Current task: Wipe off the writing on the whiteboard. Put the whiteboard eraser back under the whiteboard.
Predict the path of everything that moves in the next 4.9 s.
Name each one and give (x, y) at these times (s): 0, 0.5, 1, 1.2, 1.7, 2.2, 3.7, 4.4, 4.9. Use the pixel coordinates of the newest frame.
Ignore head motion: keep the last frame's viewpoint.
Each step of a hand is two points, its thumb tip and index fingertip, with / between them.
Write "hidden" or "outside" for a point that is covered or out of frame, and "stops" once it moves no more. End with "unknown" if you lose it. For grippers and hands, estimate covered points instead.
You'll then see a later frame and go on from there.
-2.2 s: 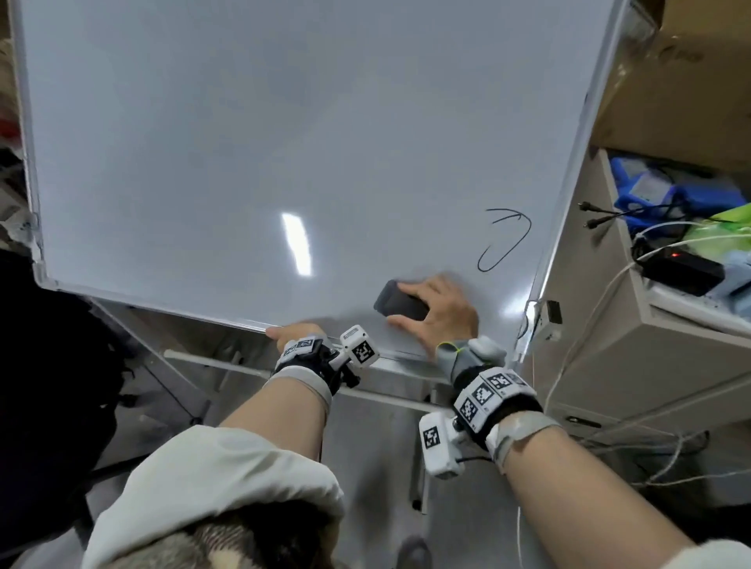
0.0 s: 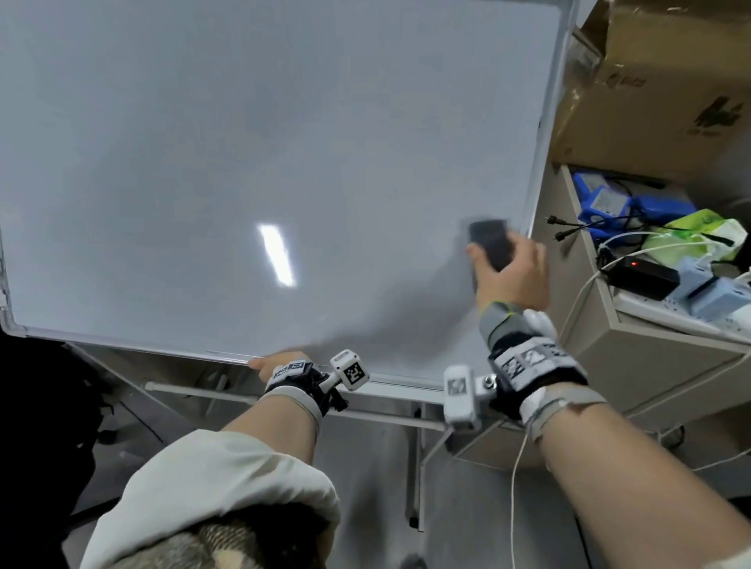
dark grey whiteboard eraser: (490, 246) (474, 211) (466, 215) (506, 183) (580, 150) (551, 119) (580, 189) (399, 392) (390, 398)
framed whiteboard: (272, 164) (248, 162) (265, 176) (265, 176) (265, 176) (255, 110) (256, 199) (301, 156) (275, 177)
left hand: (301, 362)/(279, 365) (275, 337)/(271, 347) (278, 320)/(256, 334) (259, 211)/(264, 217) (446, 37)/(435, 3) outside (458, 106)/(443, 57) (301, 355)/(303, 348) (313, 397)/(317, 400)
right hand: (471, 246)/(504, 234) (457, 214)/(492, 206) (449, 217)/(484, 210) (489, 180)/(527, 177) (576, 136)/(609, 138) (541, 103)/(577, 103) (611, 173)/(598, 178) (402, 379)/(403, 388) (385, 392)/(408, 394)

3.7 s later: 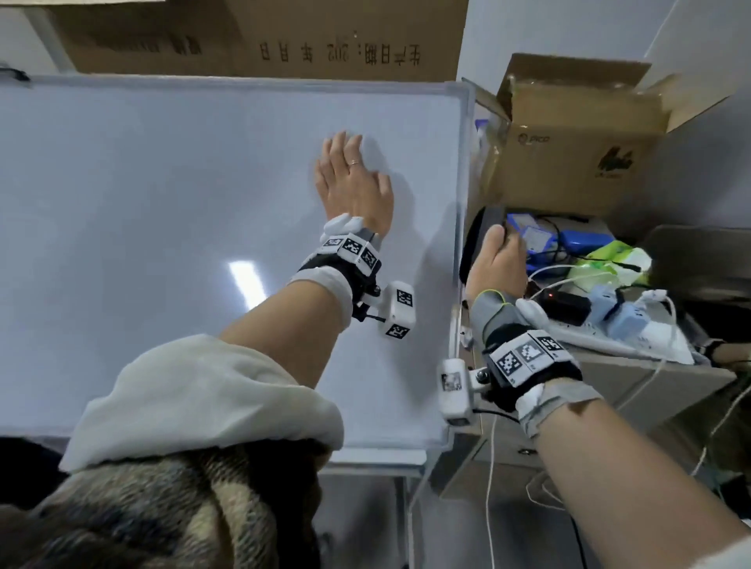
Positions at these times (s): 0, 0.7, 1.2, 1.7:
dark grey whiteboard eraser: (482, 238) (345, 436) (340, 443) (338, 447)
framed whiteboard: (194, 267) (239, 225) (217, 244) (209, 245)
left hand: (372, 177)/(355, 139) (248, 408)/(251, 401) (264, 450)/(271, 452) (256, 447)/(261, 449)
right hand: (500, 225)/(499, 227) (346, 423)/(348, 431) (332, 438)/(359, 437) (347, 403)/(388, 428)

